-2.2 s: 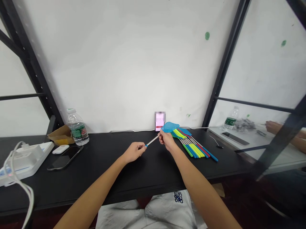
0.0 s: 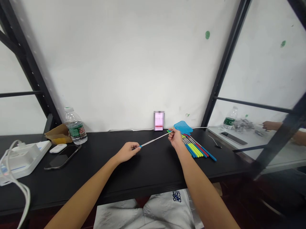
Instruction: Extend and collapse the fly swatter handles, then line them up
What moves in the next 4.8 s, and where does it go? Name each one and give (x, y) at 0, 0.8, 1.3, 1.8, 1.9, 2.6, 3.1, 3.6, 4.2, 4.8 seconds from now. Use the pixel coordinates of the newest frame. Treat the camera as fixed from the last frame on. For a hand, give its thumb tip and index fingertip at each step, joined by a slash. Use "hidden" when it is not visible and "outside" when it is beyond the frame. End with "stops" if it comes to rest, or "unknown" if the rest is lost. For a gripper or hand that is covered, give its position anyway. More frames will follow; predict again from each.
blue telescopic fly swatter: (163, 135) (163, 132) (163, 133) (162, 133) (162, 133) (161, 134) (154, 136) (143, 129) (115, 138) (114, 141)
left hand: (142, 148)/(140, 152) (139, 145)/(137, 148) (138, 145)/(138, 149) (138, 145)/(138, 148) (138, 145)/(138, 148) (138, 146)/(138, 149) (141, 146)/(141, 149) (134, 140)/(134, 143) (110, 145)/(108, 149) (108, 150)/(105, 151)
right hand: (173, 127)/(171, 129) (174, 123)/(170, 126) (178, 122)/(173, 128) (176, 123)/(172, 129) (175, 124)/(171, 129) (173, 125)/(169, 129) (159, 130)/(155, 137) (154, 134)/(155, 140) (194, 133)/(194, 136) (192, 139)/(194, 140)

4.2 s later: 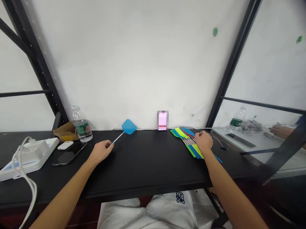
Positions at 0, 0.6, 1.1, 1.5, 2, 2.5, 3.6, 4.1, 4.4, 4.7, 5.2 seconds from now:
blue telescopic fly swatter: (119, 137) (118, 139) (114, 142) stops
blue telescopic fly swatter: (195, 136) (201, 143) (202, 142) (202, 139) (175, 123) (161, 133) (164, 133) (167, 132) (165, 134) (158, 135) (165, 136)
left hand: (115, 144)/(112, 147) (113, 148)/(109, 149) (109, 149)/(105, 151) (110, 148)/(106, 150) (149, 142)/(147, 143) (148, 142)/(149, 145) (154, 144)/(151, 149) (155, 144)/(152, 150) (152, 145)/(149, 149) (154, 143)/(153, 147) (160, 143)/(159, 147)
right hand: (198, 134)/(199, 136) (196, 139)/(199, 141) (197, 138)/(198, 140) (198, 134)/(199, 136) (174, 121)/(174, 125) (160, 129)/(159, 135) (168, 125)/(163, 133) unknown

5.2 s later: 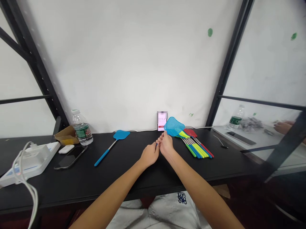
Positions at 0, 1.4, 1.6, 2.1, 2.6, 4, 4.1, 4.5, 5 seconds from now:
blue telescopic fly swatter: (164, 137) (168, 135) (171, 135) (169, 136) (179, 135) (179, 135) (179, 135) (179, 136) (173, 135)
left hand: (159, 144)/(159, 148) (165, 144)/(162, 150) (163, 146)/(163, 148) (166, 143)/(162, 150) (166, 148)/(161, 156) (167, 147)/(161, 154) (167, 148)/(160, 154) (165, 150)/(160, 154) (164, 144)/(164, 146)
right hand: (166, 128)/(163, 135) (172, 124)/(170, 133) (174, 124)/(172, 133) (172, 125)/(171, 133) (185, 124)/(183, 132) (186, 124)/(184, 131) (186, 125)/(184, 131) (185, 126)/(184, 132) (178, 125)/(174, 133)

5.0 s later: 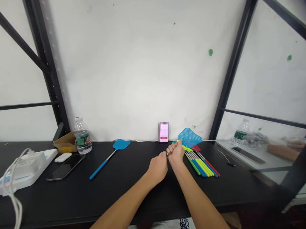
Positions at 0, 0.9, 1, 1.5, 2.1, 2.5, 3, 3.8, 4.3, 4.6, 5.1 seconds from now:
blue telescopic fly swatter: (176, 148) (173, 148) (171, 148) (173, 149) (170, 148) (171, 148) (173, 148) (176, 148) (177, 147) (183, 148) (171, 150)
left hand: (166, 158)/(166, 160) (167, 158)/(167, 163) (166, 158)/(166, 162) (167, 159)/(167, 162) (164, 157)/(164, 161) (165, 158)/(164, 163) (166, 158)/(163, 164) (168, 158)/(164, 165) (170, 155)/(164, 168) (169, 160)/(160, 168) (158, 159)/(155, 164)
right hand: (181, 138)/(178, 146) (176, 138)/(174, 147) (176, 138)/(173, 147) (178, 140)/(174, 148) (176, 140)/(172, 149) (178, 140)/(173, 148) (180, 139)/(174, 147) (185, 139)/(179, 147) (186, 139)/(179, 146) (196, 140)/(189, 146) (177, 142)/(173, 148)

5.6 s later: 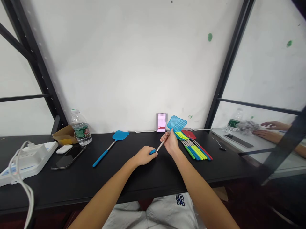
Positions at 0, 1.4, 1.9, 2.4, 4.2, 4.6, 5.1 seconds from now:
blue telescopic fly swatter: (167, 136) (156, 139) (154, 142) (154, 142) (155, 142) (153, 143) (153, 144)
left hand: (158, 153)/(155, 158) (149, 143)/(147, 149) (150, 146)/(149, 152) (150, 147)/(149, 152) (151, 148)/(149, 153) (151, 148)/(149, 153) (153, 146)/(153, 151)

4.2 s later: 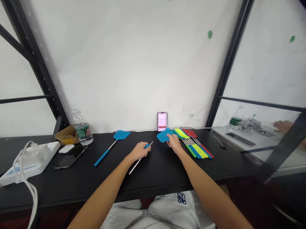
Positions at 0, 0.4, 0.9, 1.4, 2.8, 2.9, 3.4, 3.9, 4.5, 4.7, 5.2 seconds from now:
blue telescopic fly swatter: (155, 141) (153, 142) (153, 143) (153, 143) (153, 143) (153, 143) (152, 143) (152, 142) (162, 139) (167, 136) (168, 136)
right hand: (166, 134)/(167, 138) (162, 136)/(165, 138) (161, 136)/(161, 137) (160, 136)/(159, 138) (160, 137)/(161, 140) (160, 138)/(161, 140) (159, 139)/(161, 141) (156, 139)/(158, 144) (165, 131)/(167, 138) (174, 128)/(175, 136) (174, 127)/(175, 135)

